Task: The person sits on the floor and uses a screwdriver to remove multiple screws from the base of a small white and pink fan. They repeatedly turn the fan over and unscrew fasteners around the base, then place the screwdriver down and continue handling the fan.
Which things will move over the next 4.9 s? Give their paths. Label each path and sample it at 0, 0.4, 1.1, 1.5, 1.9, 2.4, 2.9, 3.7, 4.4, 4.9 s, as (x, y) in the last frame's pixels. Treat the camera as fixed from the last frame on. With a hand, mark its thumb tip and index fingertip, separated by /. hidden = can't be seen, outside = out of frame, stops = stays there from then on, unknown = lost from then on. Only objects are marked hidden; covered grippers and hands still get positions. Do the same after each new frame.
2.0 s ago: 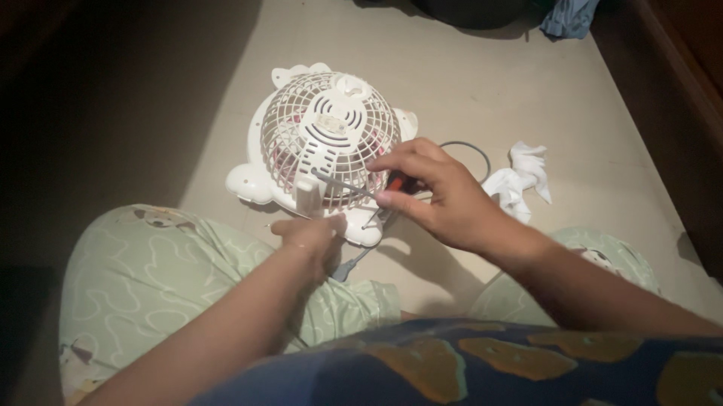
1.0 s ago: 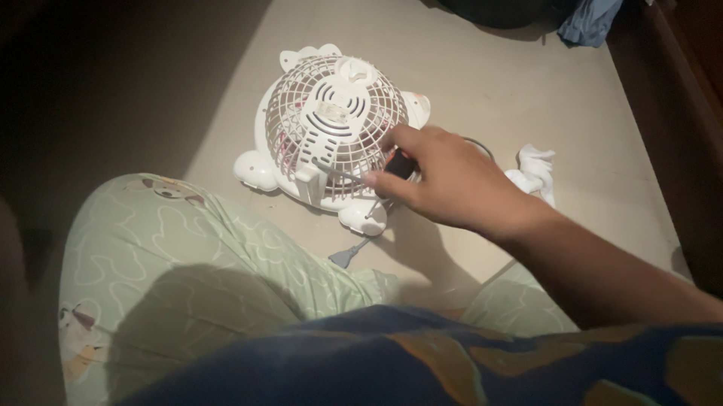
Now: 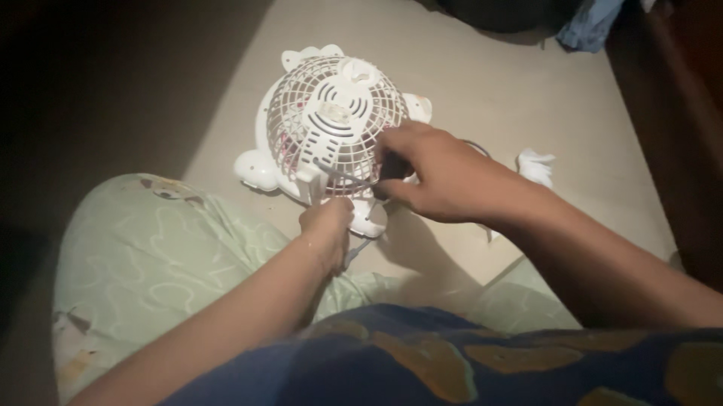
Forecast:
small white and pink fan: (333, 130) (337, 125) (354, 109) (352, 129) (346, 111) (346, 105) (316, 95) (321, 97) (334, 116) (328, 117)
black and orange screwdriver: (390, 171) (403, 171) (415, 158) (422, 150) (417, 173) (406, 174) (396, 160) (396, 173) (398, 173) (487, 172)
left hand: (348, 204)/(341, 208) (361, 193)/(322, 201) (374, 167)/(368, 171) (370, 181)/(373, 173) (361, 197)/(336, 162) (356, 192)/(341, 165) (343, 174)/(341, 152) (347, 176)/(338, 152) (349, 192)/(326, 161) (345, 190)/(316, 157)
right hand: (385, 183)/(382, 163) (394, 185)/(400, 154) (399, 167)/(407, 153) (403, 152)/(422, 137) (408, 180)/(411, 146) (393, 178)/(406, 149) (381, 158)/(392, 135) (397, 187)/(393, 147) (377, 185)/(385, 168) (488, 183)/(484, 174)

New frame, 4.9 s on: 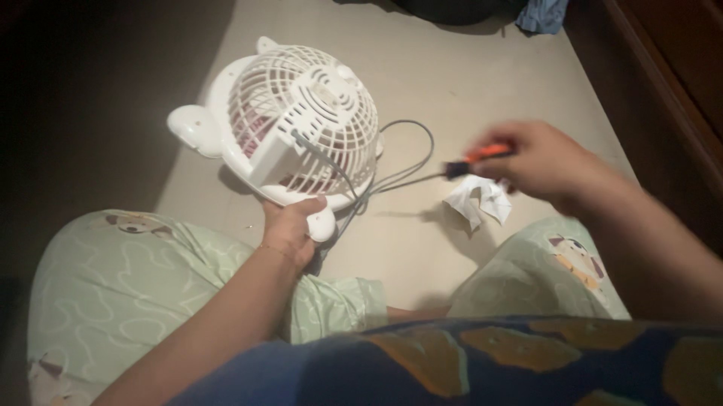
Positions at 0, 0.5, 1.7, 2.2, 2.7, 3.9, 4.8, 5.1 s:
small white and pink fan: (294, 130) (291, 87) (282, 106) (266, 135) (272, 134) (319, 143) (311, 143) (318, 141)
black and orange screwdriver: (458, 168) (408, 238) (408, 238) (408, 238) (408, 238) (458, 194) (372, 181) (372, 187)
crumpled white cloth: (480, 194) (480, 194) (538, 186) (552, 190) stops
left hand: (324, 201)/(291, 171) (300, 178)/(260, 142) (292, 179)/(251, 152) (287, 191)/(257, 177) (295, 193)/(265, 181) (325, 202)/(312, 186) (329, 207)/(311, 187) (321, 202)/(329, 186)
right hand: (465, 176)/(461, 168) (390, 186)/(374, 199) (549, 169)/(552, 170) (434, 228)/(448, 213) (490, 278)/(498, 260) (469, 183)/(478, 178) (375, 183)/(367, 139) (353, 157)/(392, 155)

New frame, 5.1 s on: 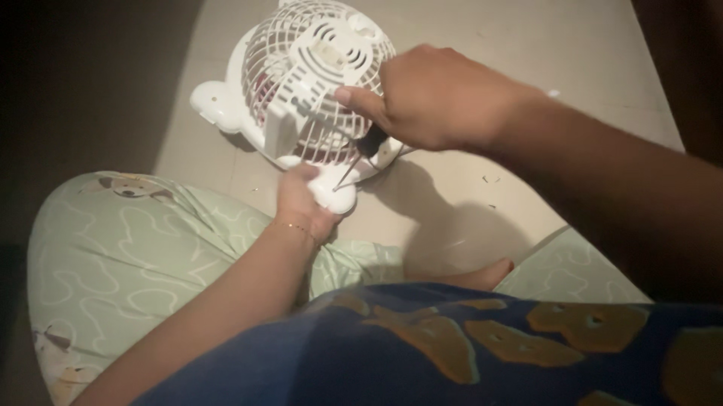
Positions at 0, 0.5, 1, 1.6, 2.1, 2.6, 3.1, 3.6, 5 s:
black and orange screwdriver: (371, 142) (353, 142) (356, 146) (364, 126) (367, 126) (363, 139) (362, 132) (368, 143) (510, 177)
left hand: (318, 160)/(327, 142) (283, 154)/(315, 136) (284, 152)/(316, 133) (283, 152)/(315, 134) (281, 154)/(314, 138) (282, 153)/(316, 136) (285, 152)/(317, 135) (284, 152)/(317, 130) (312, 141)/(316, 133)
right hand: (349, 107)/(395, 105) (352, 151)/(340, 117) (351, 147)/(345, 110) (345, 146)/(352, 112) (345, 148)/(347, 108) (349, 145)/(348, 108) (360, 142)/(370, 113) (357, 131)/(392, 112) (502, 180)/(516, 182)

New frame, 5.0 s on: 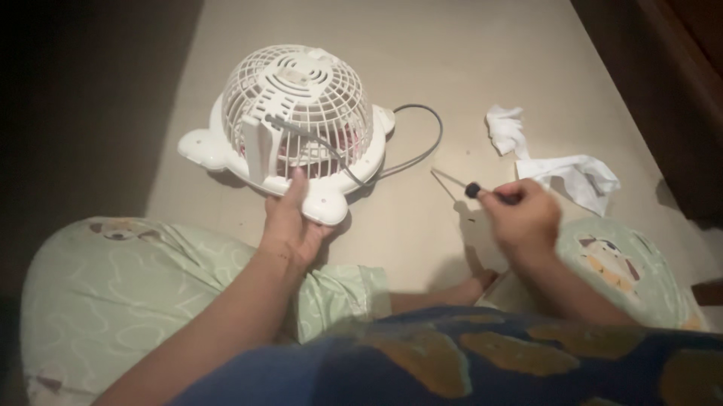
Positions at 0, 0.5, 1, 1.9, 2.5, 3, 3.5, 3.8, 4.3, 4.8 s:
small white and pink fan: (297, 122) (272, 110) (353, 121) (367, 121) (367, 91) (278, 122) (242, 170) (260, 152) (290, 146) (287, 149)
black and orange screwdriver: (477, 192) (429, 226) (429, 226) (429, 226) (429, 226) (429, 226) (425, 217) (448, 192) (331, 153) (305, 157)
left hand: (297, 175)/(302, 167) (294, 181)/(254, 166) (330, 194)/(343, 156) (333, 230)/(320, 182) (340, 128)/(315, 106) (192, 108)/(207, 131) (176, 201)/(192, 191) (174, 174)/(195, 161) (225, 178)/(238, 159) (228, 184)/(241, 163)
right hand: (479, 194)/(492, 195) (369, 176)/(351, 193) (306, 182)/(282, 163) (327, 182)/(300, 181) (355, 123)/(337, 131) (227, 168)/(248, 153) (404, 217)/(433, 204) (444, 192)/(448, 201) (334, 147)/(337, 138) (302, 155)/(308, 139)

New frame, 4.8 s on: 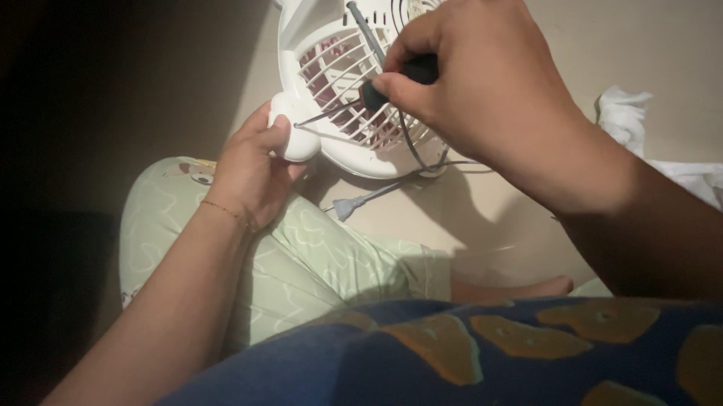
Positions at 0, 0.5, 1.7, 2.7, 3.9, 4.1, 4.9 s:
small white and pink fan: (356, 85) (360, 95) (361, 102) (361, 95) (361, 105) (364, 109) (322, 16)
black and orange screwdriver: (381, 90) (368, 57) (339, 55) (355, 49) (312, 63) (326, 72) (391, 33)
left hand: (285, 117)/(301, 95) (289, 123)/(303, 100) (287, 127)/(306, 107) (285, 113)/(310, 107) (278, 106)/(315, 108) (291, 78)/(344, 96) (266, 4)/(287, 22)
right hand: (380, 83)/(390, 63) (346, 73)/(379, 21) (327, 36)/(326, 7) (341, 75)/(376, 37) (292, 61)/(322, 36) (318, 56)/(341, 41) (397, 52)/outside

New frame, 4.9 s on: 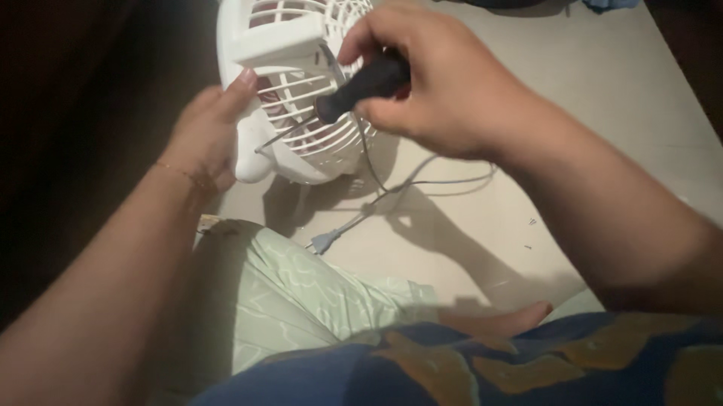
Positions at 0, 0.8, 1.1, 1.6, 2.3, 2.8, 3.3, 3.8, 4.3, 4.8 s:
small white and pink fan: (299, 85) (365, 110) (381, 139) (389, 145) (384, 143) (359, 107) (333, 113) (327, 125) (342, 144) (336, 147)
black and orange screwdriver: (339, 101) (463, 247) (476, 225) (476, 225) (476, 225) (476, 225) (485, 208) (551, 158) (529, 177) (509, 158)
left hand: (250, 78)/(270, 90) (370, 125)/(333, 96) (423, 196)/(385, 154) (421, 247)/(390, 178) (420, 208)/(441, 153) (355, 106)/(347, 52) (268, 117)/(284, 100) (247, 128)/(266, 114) (293, 142)/(310, 131) (263, 137)/(259, 125)
right hand: (359, 112)/(354, 63) (467, 243)/(471, 242) (404, 187)/(359, 185) (403, 217)/(375, 219) (510, 221)/(524, 225) (531, 186)/(536, 197) (495, 213)/(500, 206) (595, 143)/(592, 131) (557, 155)/(551, 157) (533, 128)/(530, 128)

